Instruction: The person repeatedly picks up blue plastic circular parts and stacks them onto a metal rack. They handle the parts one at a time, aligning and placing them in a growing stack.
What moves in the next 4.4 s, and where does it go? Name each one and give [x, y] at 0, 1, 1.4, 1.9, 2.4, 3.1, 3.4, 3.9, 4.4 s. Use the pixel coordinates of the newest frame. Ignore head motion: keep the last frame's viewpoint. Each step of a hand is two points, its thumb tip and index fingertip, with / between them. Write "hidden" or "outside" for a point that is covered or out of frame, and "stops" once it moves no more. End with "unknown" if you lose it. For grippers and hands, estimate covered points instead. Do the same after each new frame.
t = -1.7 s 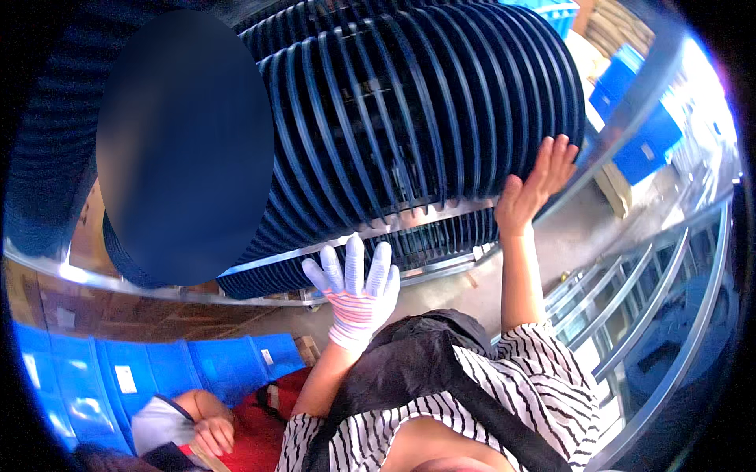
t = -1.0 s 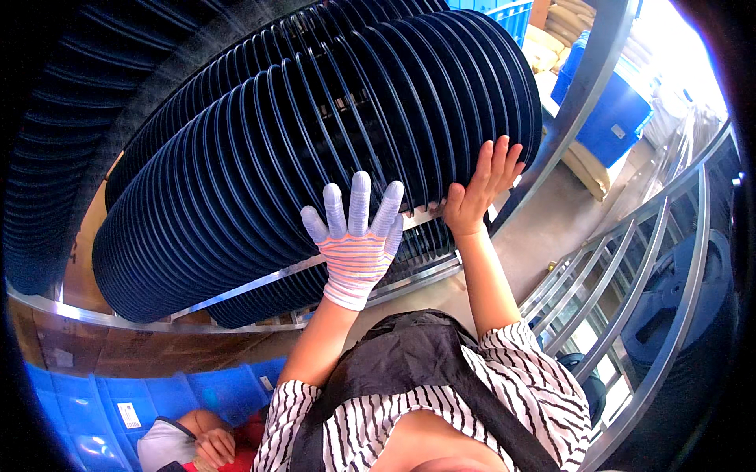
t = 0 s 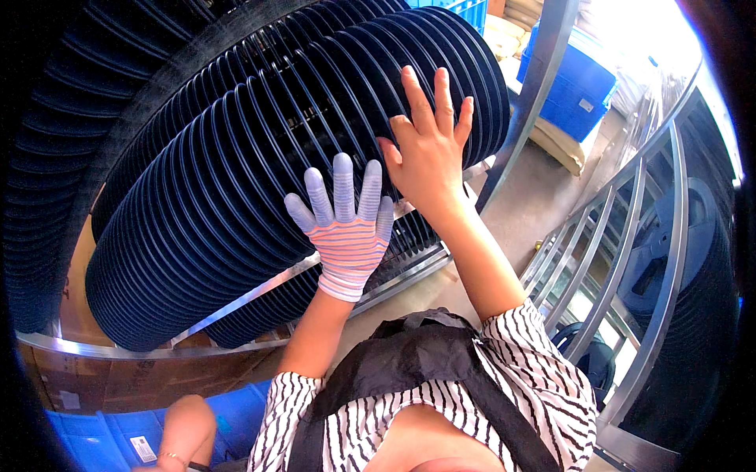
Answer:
dark blue plastic reel: [475, 87] [466, 91] [466, 95] [497, 94] [561, 201] [558, 233] [553, 209] [517, 167] [485, 150]
dark blue plastic reel: hidden hidden hidden hidden hidden [369, 152] [405, 185] [409, 273] [418, 273]
left hand: [384, 201]/[372, 164] [379, 195]/[369, 154] [378, 196]/[367, 157] [382, 191]/[379, 147] [395, 168]/[391, 141] [384, 158]/[376, 157] [409, 277]/[406, 276] [384, 394]/[396, 381] [421, 382]/[438, 368]
right hand: [386, 144]/[397, 131] [494, 120]/[496, 111] [481, 124]/[483, 108] [537, 154]/[538, 144] [596, 310]/[591, 299] [600, 347]/[596, 330] [600, 320]/[595, 307] [597, 286]/[592, 271] [545, 306]/[549, 284]

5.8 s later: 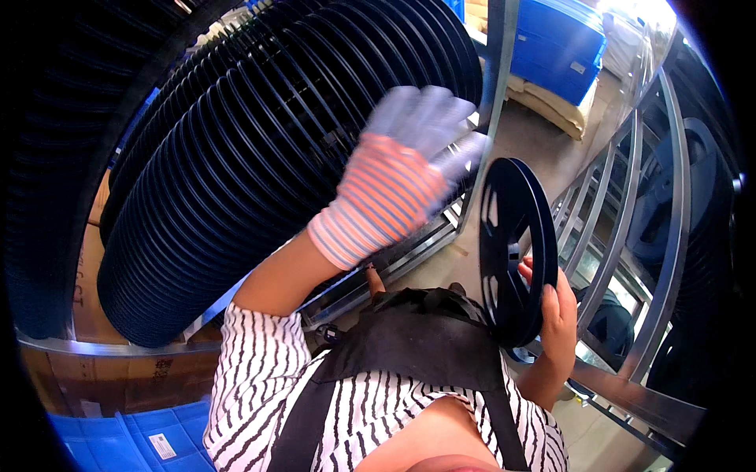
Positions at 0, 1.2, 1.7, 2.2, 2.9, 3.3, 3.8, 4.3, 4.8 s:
dark blue plastic reel: [517, 251] [590, 145] [554, 90] [458, 32] [452, 40] [455, 33] stops
left hand: [450, 172]/[481, 138] [462, 134]/[469, 90] [463, 138]/[464, 100] [464, 138]/[464, 103] [410, 163]/[391, 123] [387, 170]/[362, 139] [343, 188]/[293, 174] [349, 197]/[303, 183] [369, 231]/[327, 211]
right hand: [548, 282]/[534, 260] [609, 302]/[612, 269] [616, 245]/[596, 214] [504, 85]/[501, 63] [435, 126]/[460, 78] [448, 109]/[469, 62] [340, 136]/[341, 75] [369, 96]/[367, 73] [382, 92]/[382, 81]

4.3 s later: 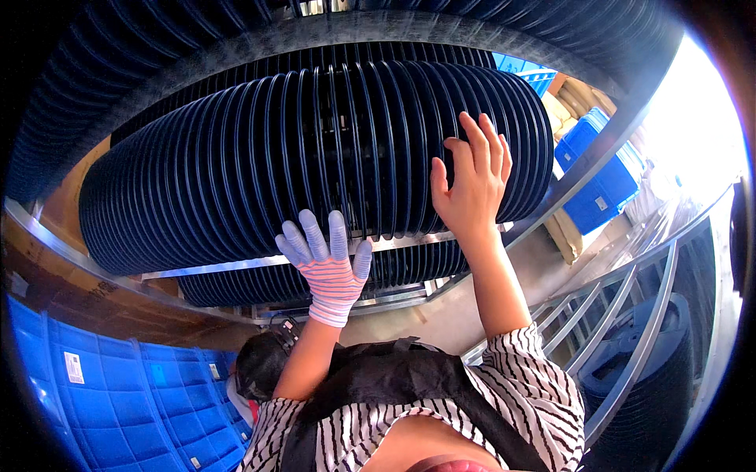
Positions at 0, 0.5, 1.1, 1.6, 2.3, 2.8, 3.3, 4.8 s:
dark blue plastic reel: [455, 147] [457, 148] [469, 226] [454, 218] [427, 138] [431, 138] [440, 146] [438, 139]
dark blue plastic reel: hidden hidden hidden hidden [417, 240] [399, 252] [400, 259] [377, 247]
left hand: [366, 241]/[333, 209] [370, 279]/[341, 245] [423, 296]/[405, 256] [443, 324]/[445, 285] [440, 367]/[450, 340] [425, 383]/[442, 363] [422, 386]/[444, 367] [410, 366]/[430, 352]
right hand: [440, 162]/[451, 141] [453, 165]/[459, 156] [507, 300]/[515, 290] [464, 303]/[479, 294] [424, 159]/[438, 150] [436, 225]/[441, 216] [445, 251]/[458, 252] [434, 188]/[442, 185]

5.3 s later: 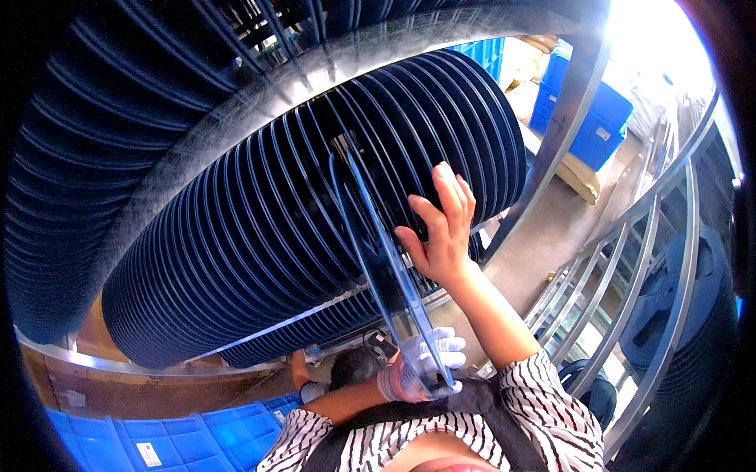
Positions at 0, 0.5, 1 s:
dark blue plastic reel: [387, 262] [368, 232] [392, 213]
left hand: [455, 386]/[462, 358] [431, 349]/[424, 316] [410, 275]/[370, 236]
right hand: [402, 225]/[412, 200] [482, 341]/[422, 259] [447, 262]/[444, 216]

